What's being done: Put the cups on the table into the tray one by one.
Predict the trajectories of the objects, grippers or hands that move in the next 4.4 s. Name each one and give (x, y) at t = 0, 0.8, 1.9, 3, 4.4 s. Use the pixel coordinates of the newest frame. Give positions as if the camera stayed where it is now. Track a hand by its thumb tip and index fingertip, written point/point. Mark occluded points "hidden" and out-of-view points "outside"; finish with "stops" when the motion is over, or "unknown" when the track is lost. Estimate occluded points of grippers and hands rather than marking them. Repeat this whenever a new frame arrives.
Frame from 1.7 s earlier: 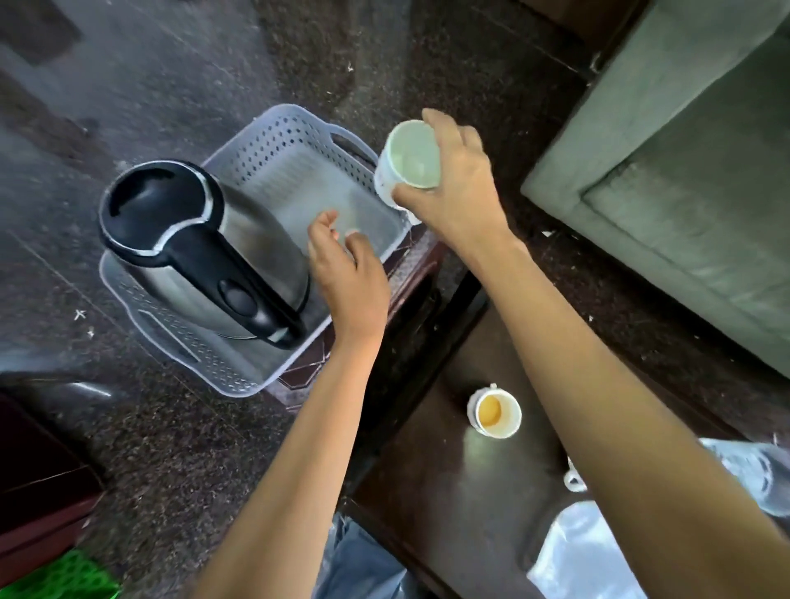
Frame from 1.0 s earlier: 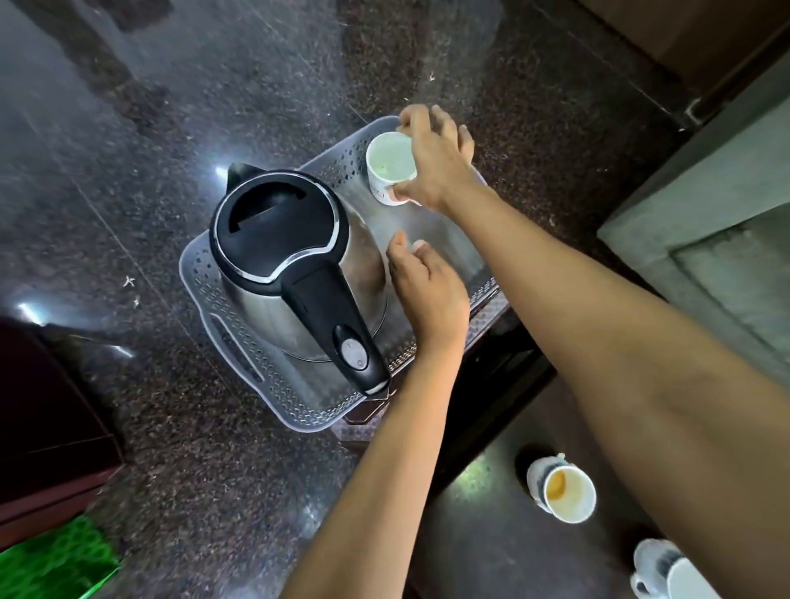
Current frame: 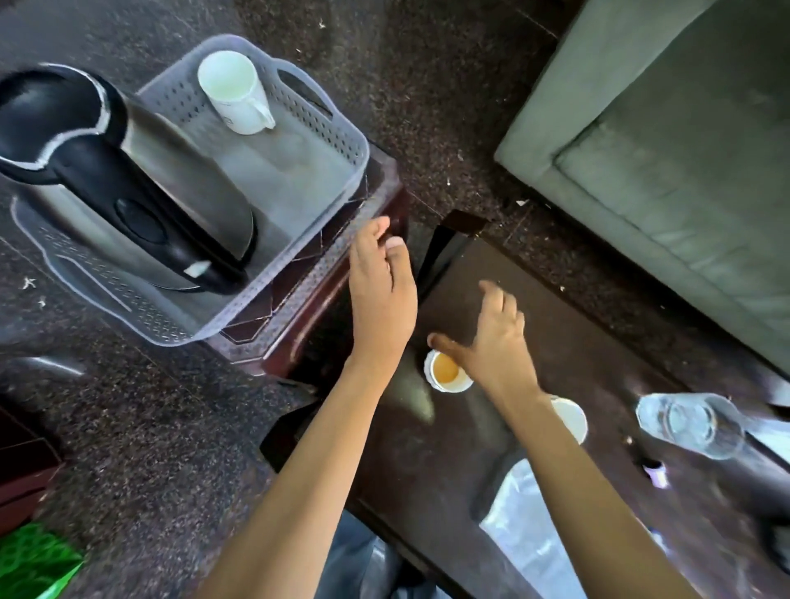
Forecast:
small cup with tea residue: (447, 371) (452, 290) (284, 134) (283, 141) (283, 141)
small white teacup: (567, 421) (567, 421) hidden (555, 424) (321, 163)
left hand: (389, 239)/(385, 221) (335, 234)/(330, 218) (257, 155)/(271, 157) (476, 373)/(477, 356) (257, 175)/(269, 177)
right hand: (429, 337)/(481, 286) (436, 313)/(465, 261) (272, 161)/(298, 102) (533, 440)/(576, 398) (312, 190)/(342, 123)

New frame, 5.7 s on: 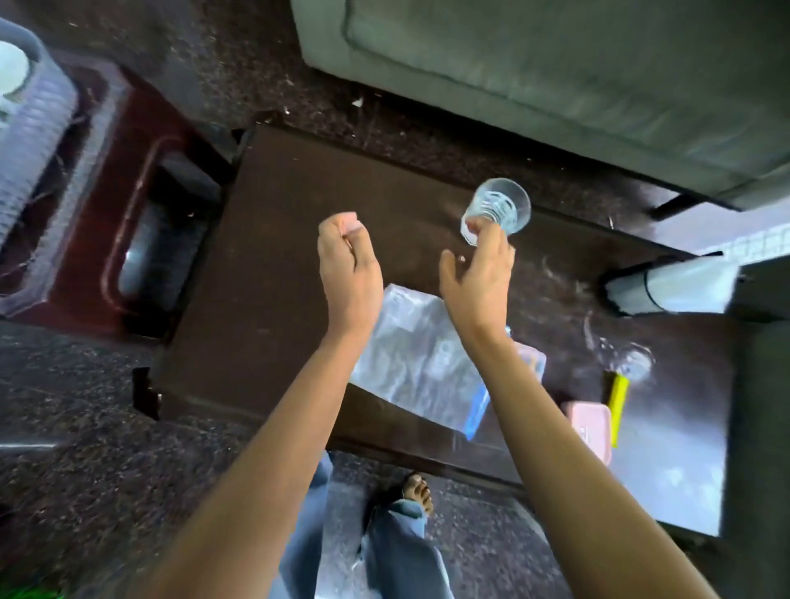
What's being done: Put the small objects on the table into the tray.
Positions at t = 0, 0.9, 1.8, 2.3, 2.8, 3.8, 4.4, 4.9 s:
small purple bottle: hidden (487, 270) outside outside outside stops
left hand: (353, 228)/(357, 218) (365, 280)/(365, 269) outside outside outside (322, 193)/(323, 177) (459, 309)/(458, 297) (445, 308)/(442, 296)
right hand: (451, 254)/(466, 226) (488, 277)/(493, 276) outside outside outside (391, 217)/(396, 202) (538, 358)/(540, 344) (504, 318)/(512, 326)

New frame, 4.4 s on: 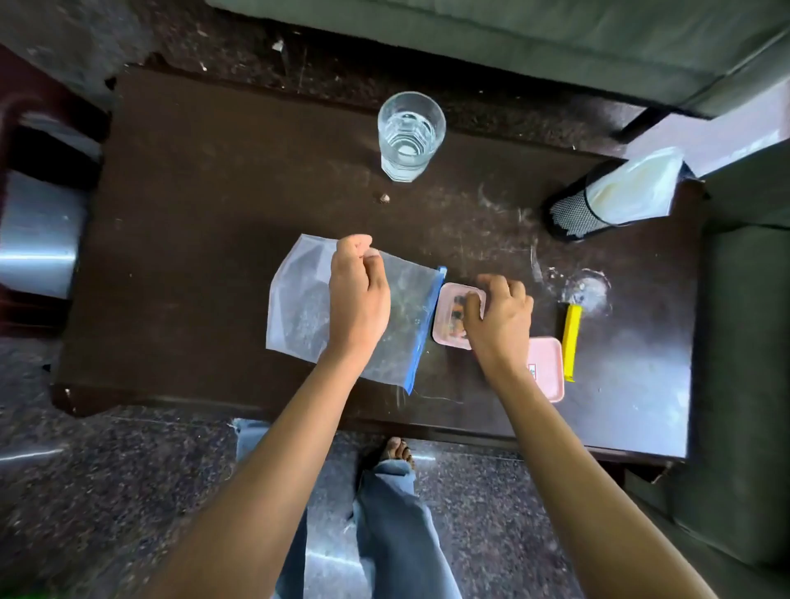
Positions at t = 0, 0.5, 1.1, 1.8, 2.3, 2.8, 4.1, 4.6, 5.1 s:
yellow stick: (570, 341) (570, 341) (570, 341) (569, 280) (167, 61) outside outside stops
left hand: (370, 250)/(371, 237) (354, 251)/(354, 239) (404, 255)/(409, 242) (399, 259)/(403, 246) (21, 117)/(28, 103) outside outside (141, 108)/(150, 87) (442, 292)/(433, 268)
right hand: (477, 296)/(480, 282) (439, 259)/(450, 267) (588, 304)/(601, 305) (571, 292)/(574, 288) (185, 97)/(161, 59) outside outside (301, 69)/(298, 61) (504, 359)/(546, 331)

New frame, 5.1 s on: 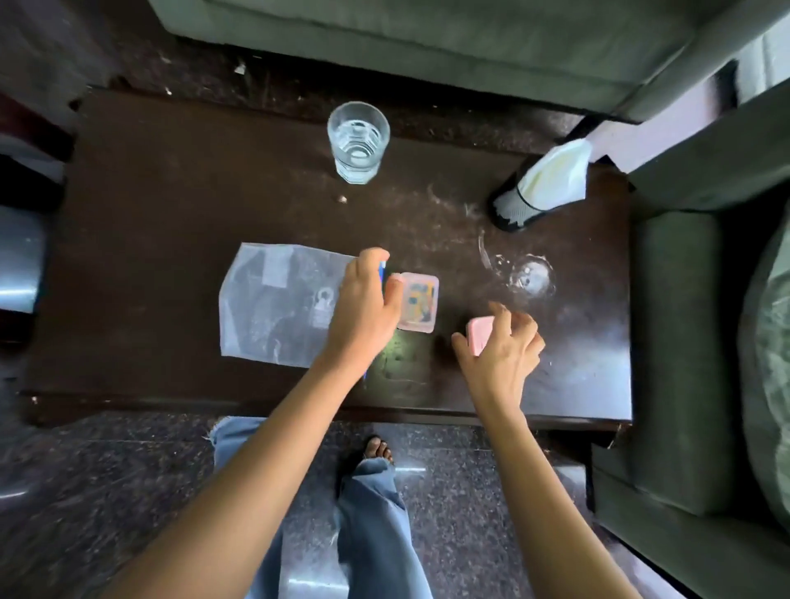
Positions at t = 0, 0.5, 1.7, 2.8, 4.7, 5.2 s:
small pink box: (417, 303) (418, 295) (414, 299) outside hidden outside
left hand: (393, 275)/(385, 255) (447, 318)/(407, 293) (407, 310)/(388, 296) outside outside outside
right hand: (458, 336)/(493, 308) (476, 349)/(497, 323) (460, 356)/(492, 338) outside unknown

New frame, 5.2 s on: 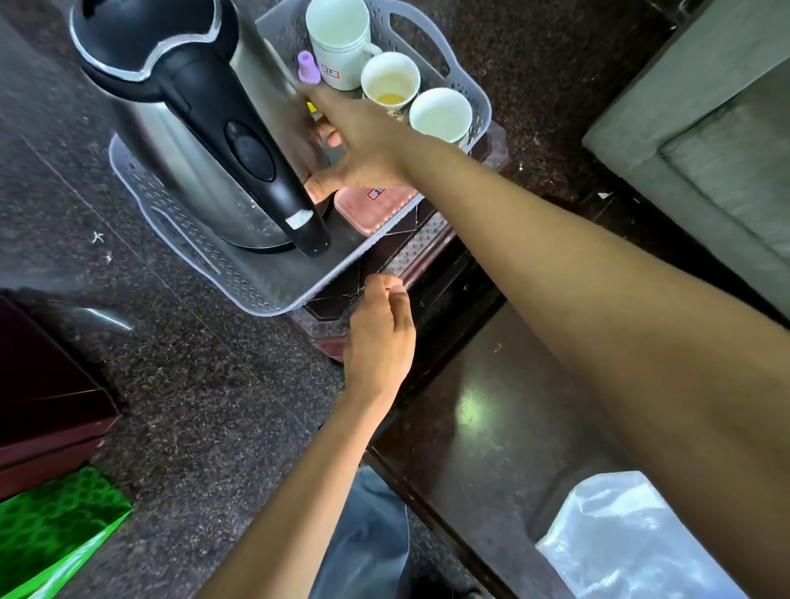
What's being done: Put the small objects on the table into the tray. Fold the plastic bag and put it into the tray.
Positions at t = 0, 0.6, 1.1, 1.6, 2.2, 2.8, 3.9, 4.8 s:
small pink box: hidden hidden outside outside outside (483, 186) (400, 182) (400, 182)
left hand: (397, 293)/(405, 288) (460, 319)/(461, 312) (689, 520)/(681, 509) outside (670, 544)/(676, 544) (431, 317)/(438, 314) (527, 344)/(525, 340) (612, 545)/(615, 489)

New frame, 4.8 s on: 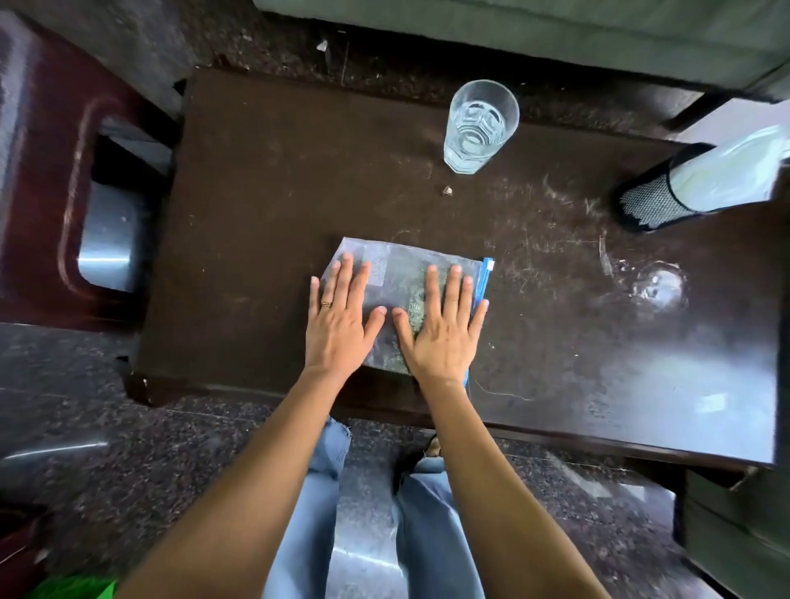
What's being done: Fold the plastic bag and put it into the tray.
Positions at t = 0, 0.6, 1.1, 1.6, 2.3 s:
clear plastic bag with blue zip: (397, 306) (441, 298) (432, 315) (430, 312) (49, 76)
left hand: (380, 309)/(361, 266) (434, 290)/(417, 259) (455, 299)/(449, 280) (420, 272)/(423, 256) outside/(14, 67)
right hand: (399, 308)/(435, 273) (411, 306)/(441, 271) (468, 325)/(488, 295) (439, 326)/(449, 323) (114, 109)/(135, 78)

